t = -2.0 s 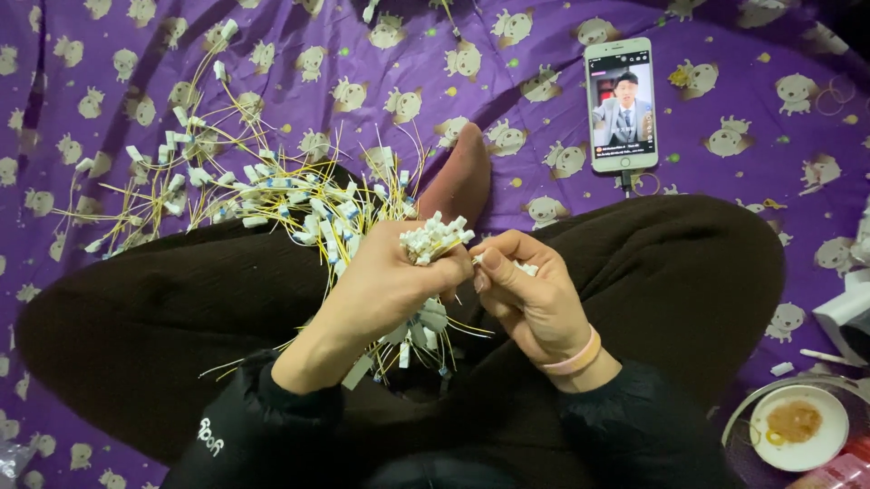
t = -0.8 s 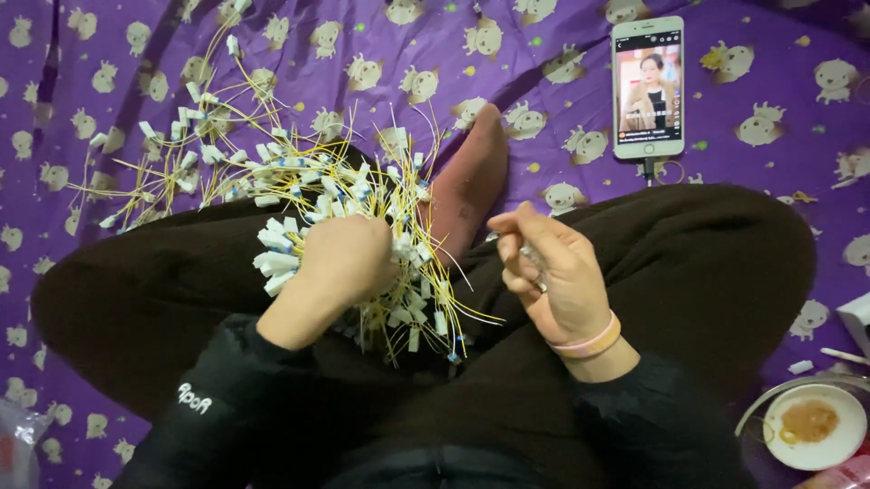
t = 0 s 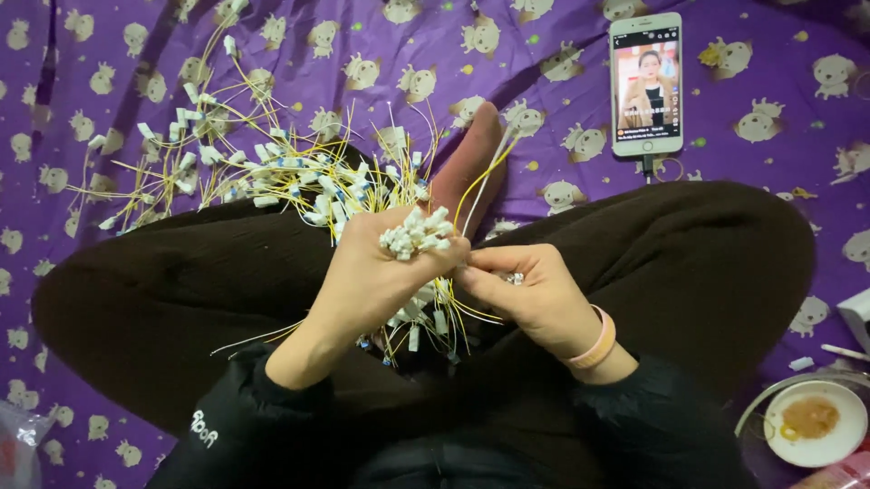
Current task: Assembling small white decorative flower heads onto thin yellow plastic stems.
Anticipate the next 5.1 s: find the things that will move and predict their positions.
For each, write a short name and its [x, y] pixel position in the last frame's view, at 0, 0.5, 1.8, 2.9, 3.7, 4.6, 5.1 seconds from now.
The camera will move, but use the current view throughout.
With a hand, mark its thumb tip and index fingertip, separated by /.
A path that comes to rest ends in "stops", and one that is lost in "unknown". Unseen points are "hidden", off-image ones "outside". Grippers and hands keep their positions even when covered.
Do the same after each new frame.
bundle of yellow stems with white heads: [416, 246] [412, 228] [441, 252] [435, 241] [437, 241] stops
handful of small white heads: [514, 278] [531, 271] [546, 260] [535, 279] [541, 255] stops
yellow and white stem pair: [476, 197] [459, 220] [487, 249] [484, 243] [483, 250] [489, 247] [489, 244]
left hand: [457, 244]/[454, 246] [469, 216]/[470, 235] [487, 261]/[483, 289] [479, 249]/[467, 285] [481, 261]/[469, 284] [480, 259]/[476, 271] [479, 248]/[481, 258]
right hand: [461, 273]/[448, 262] [484, 276]/[475, 267] [497, 233]/[492, 247] [505, 236]/[490, 222] [491, 248]/[489, 238] [501, 243]/[497, 233] [499, 239]/[498, 232]

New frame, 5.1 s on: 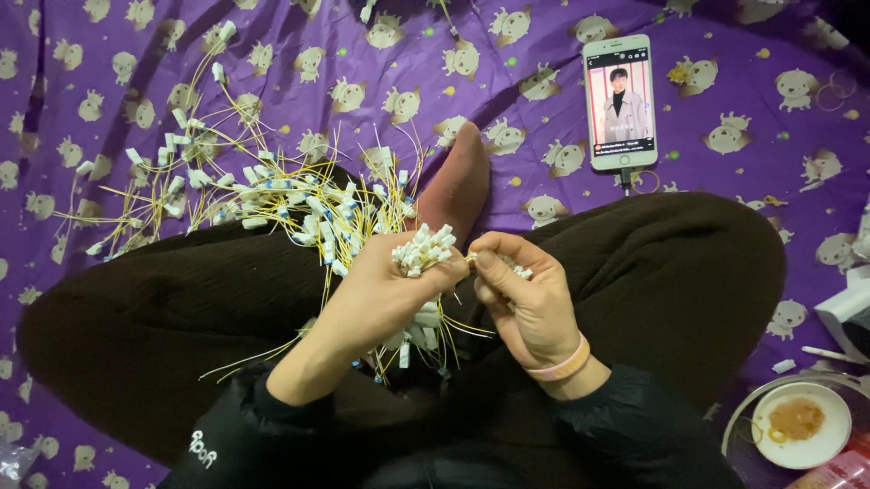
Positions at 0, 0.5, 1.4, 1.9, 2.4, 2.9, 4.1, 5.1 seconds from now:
bundle of yellow stems with white heads: [423, 262] [426, 255] [414, 264] [422, 278] [432, 268] [275, 233] [296, 229] [296, 233]
handful of small white heads: [521, 273] [520, 275] [521, 259] [519, 259] [522, 260] [522, 280] [516, 298] [517, 292]
left hand: [458, 265]/[461, 274] [455, 270]/[458, 276] [447, 264]/[458, 251] [451, 278]/[462, 264] [455, 279]/[459, 249] [307, 205]/[328, 216] [354, 232]/[330, 227] [341, 258]/[326, 266]
right hand: [479, 254]/[478, 247] [481, 252]/[477, 245] [489, 249]/[482, 241] [491, 249]/[482, 241] [492, 251]/[481, 248] [518, 229]/[492, 234] [514, 242]/[485, 247] [507, 246]/[483, 248]

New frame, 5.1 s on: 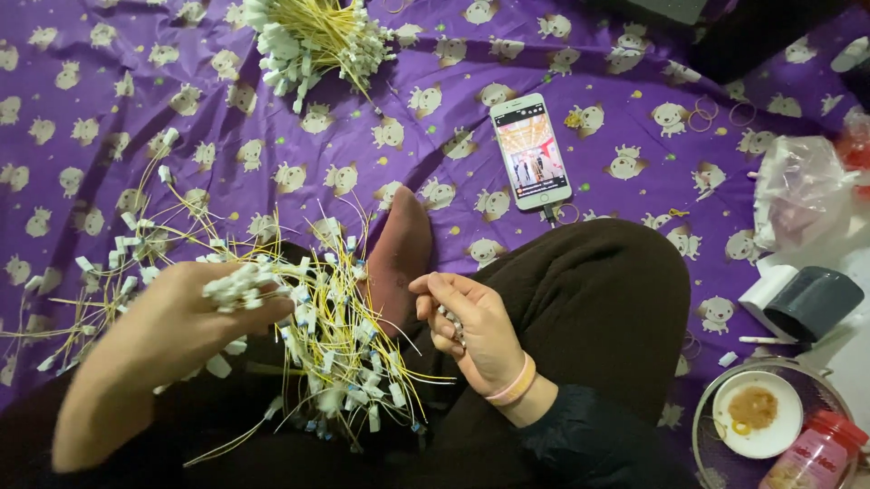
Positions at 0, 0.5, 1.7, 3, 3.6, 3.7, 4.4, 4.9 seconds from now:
bundle of yellow stems with white heads: [238, 296] [302, 295] [319, 283] [364, 307] stops
handful of small white heads: [451, 323] hidden hidden [470, 307] [464, 307] [464, 307] [457, 332] [459, 336]
yellow and white stem pair: hidden [383, 277] [361, 327] [418, 297] [413, 296] [412, 296] [411, 299] [404, 301]
left hand: [283, 314]/[271, 324] [359, 291]/[340, 290] [346, 253]/[356, 266] [409, 312]/[408, 333] [411, 312]/[409, 329] [410, 312]/[407, 330] [407, 309]/[402, 329] [404, 331]/[394, 342]
right hand: [437, 282]/[416, 288] [411, 302]/[389, 305] [379, 381]/[374, 373] [430, 280]/[424, 300] [425, 276]/[426, 311] [425, 276]/[427, 313] [433, 274]/[420, 279] [424, 303]/[409, 289]

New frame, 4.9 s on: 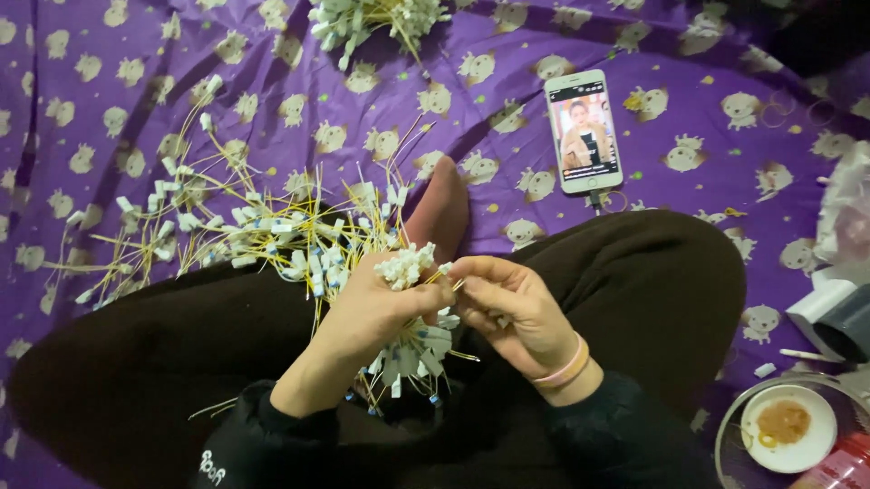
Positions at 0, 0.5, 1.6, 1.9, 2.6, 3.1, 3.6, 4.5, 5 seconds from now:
bundle of yellow stems with white heads: [404, 278] [403, 282] [411, 278] [417, 276] [340, 210] [379, 238] [398, 277] [409, 278] [411, 278]
handful of small white heads: [500, 319] [503, 320] [502, 292] [505, 290] [505, 306] [484, 304] [496, 293] [519, 272] [511, 272]
yellow and white stem pair: hidden hidden hidden hidden hidden hidden [458, 233] [456, 272] [459, 272]
left hand: [449, 309]/[439, 319] [440, 311]/[449, 303] [444, 311]/[444, 303] [458, 295]/[462, 298] [393, 206]/[381, 196] [445, 247]/[435, 224] [440, 273]/[436, 279] [443, 285]/[440, 295] [448, 293]/[459, 298]
right hand: [466, 282]/[451, 267] [470, 280]/[454, 271] [461, 273]/[459, 289] [469, 266]/[463, 277] [504, 253]/[471, 261] [473, 252]/[442, 272] [446, 290]/[436, 288] [479, 253]/[468, 251] [474, 257]/[467, 261]

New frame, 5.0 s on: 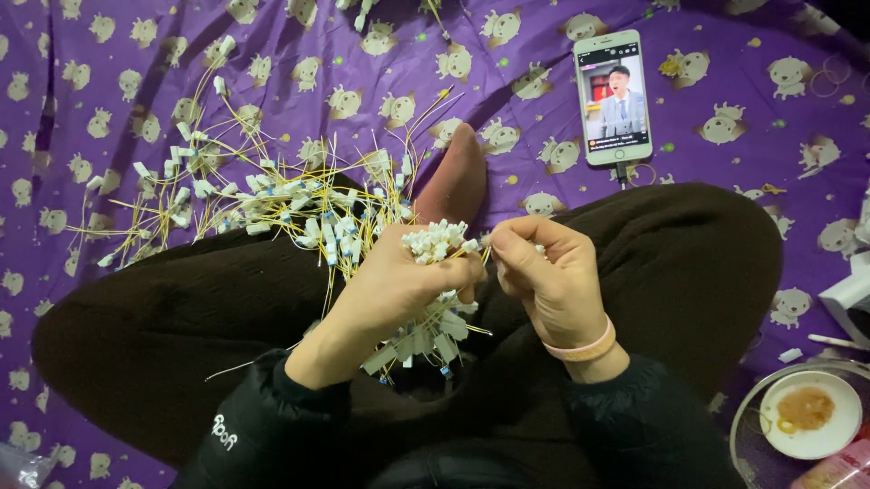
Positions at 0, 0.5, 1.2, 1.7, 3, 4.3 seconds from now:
bundle of yellow stems with white heads: [435, 254] [435, 252] [436, 256] [432, 260] [434, 254] [438, 218]
handful of small white heads: [538, 251] [521, 267] [519, 260] [515, 265] hidden hidden
yellow and white stem pair: [484, 250] [479, 246] [481, 249] [480, 255] [473, 254] [492, 188]
left hand: [474, 271]/[485, 277] [477, 263]/[472, 279] [474, 263]/[459, 284] [473, 268]/[466, 284] [468, 269]/[475, 275] [470, 239]/[464, 240]
right hand: [499, 235]/[492, 239] [530, 227]/[479, 213] [516, 229]/[496, 210] [517, 231]/[498, 217] [487, 256]/[478, 246] [460, 267]/[458, 252]

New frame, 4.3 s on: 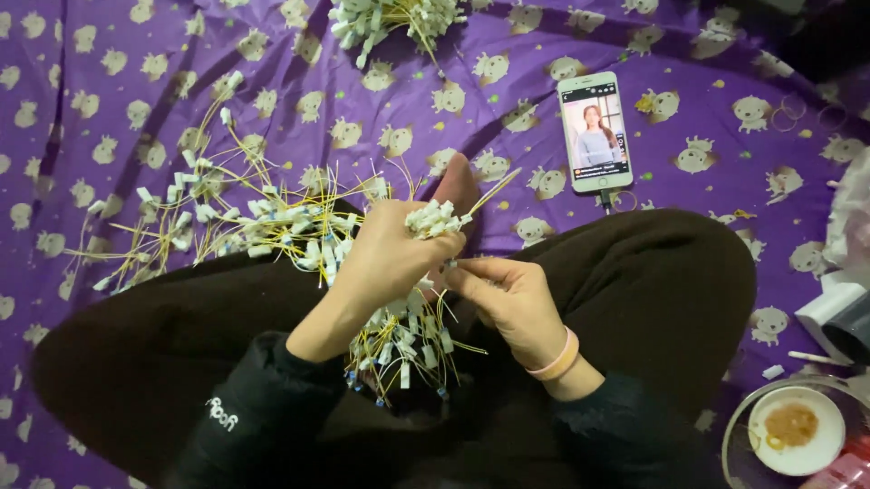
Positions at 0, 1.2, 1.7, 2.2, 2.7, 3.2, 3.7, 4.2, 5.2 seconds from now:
bundle of yellow stems with white heads: [428, 231] [426, 255] [427, 256] [427, 256] [425, 251] [428, 252] [424, 253] [426, 258] [432, 259]
handful of small white heads: hidden hidden [528, 263] [521, 267] [504, 280] [509, 292] [501, 282] [503, 263] [519, 266]
yellow and white stem pair: [478, 204] [468, 248] [471, 250] [469, 254] [470, 256] [471, 257] [466, 263] [469, 269] [475, 268]
left hand: [459, 249]/[453, 251] [456, 267]/[461, 266] [458, 271]/[461, 276] [468, 269]/[470, 274] [472, 276]/[459, 291] [471, 268]/[457, 290] [476, 269]/[465, 283] [452, 277]/[446, 289] [469, 283]/[455, 293]
right hand: [450, 278]/[448, 264] [491, 243]/[482, 239] [485, 244]/[483, 247] [483, 246]/[477, 250] [499, 242]/[476, 235] [490, 237]/[479, 245] [479, 259]/[466, 249] [485, 258]/[473, 258] [487, 247]/[477, 256]

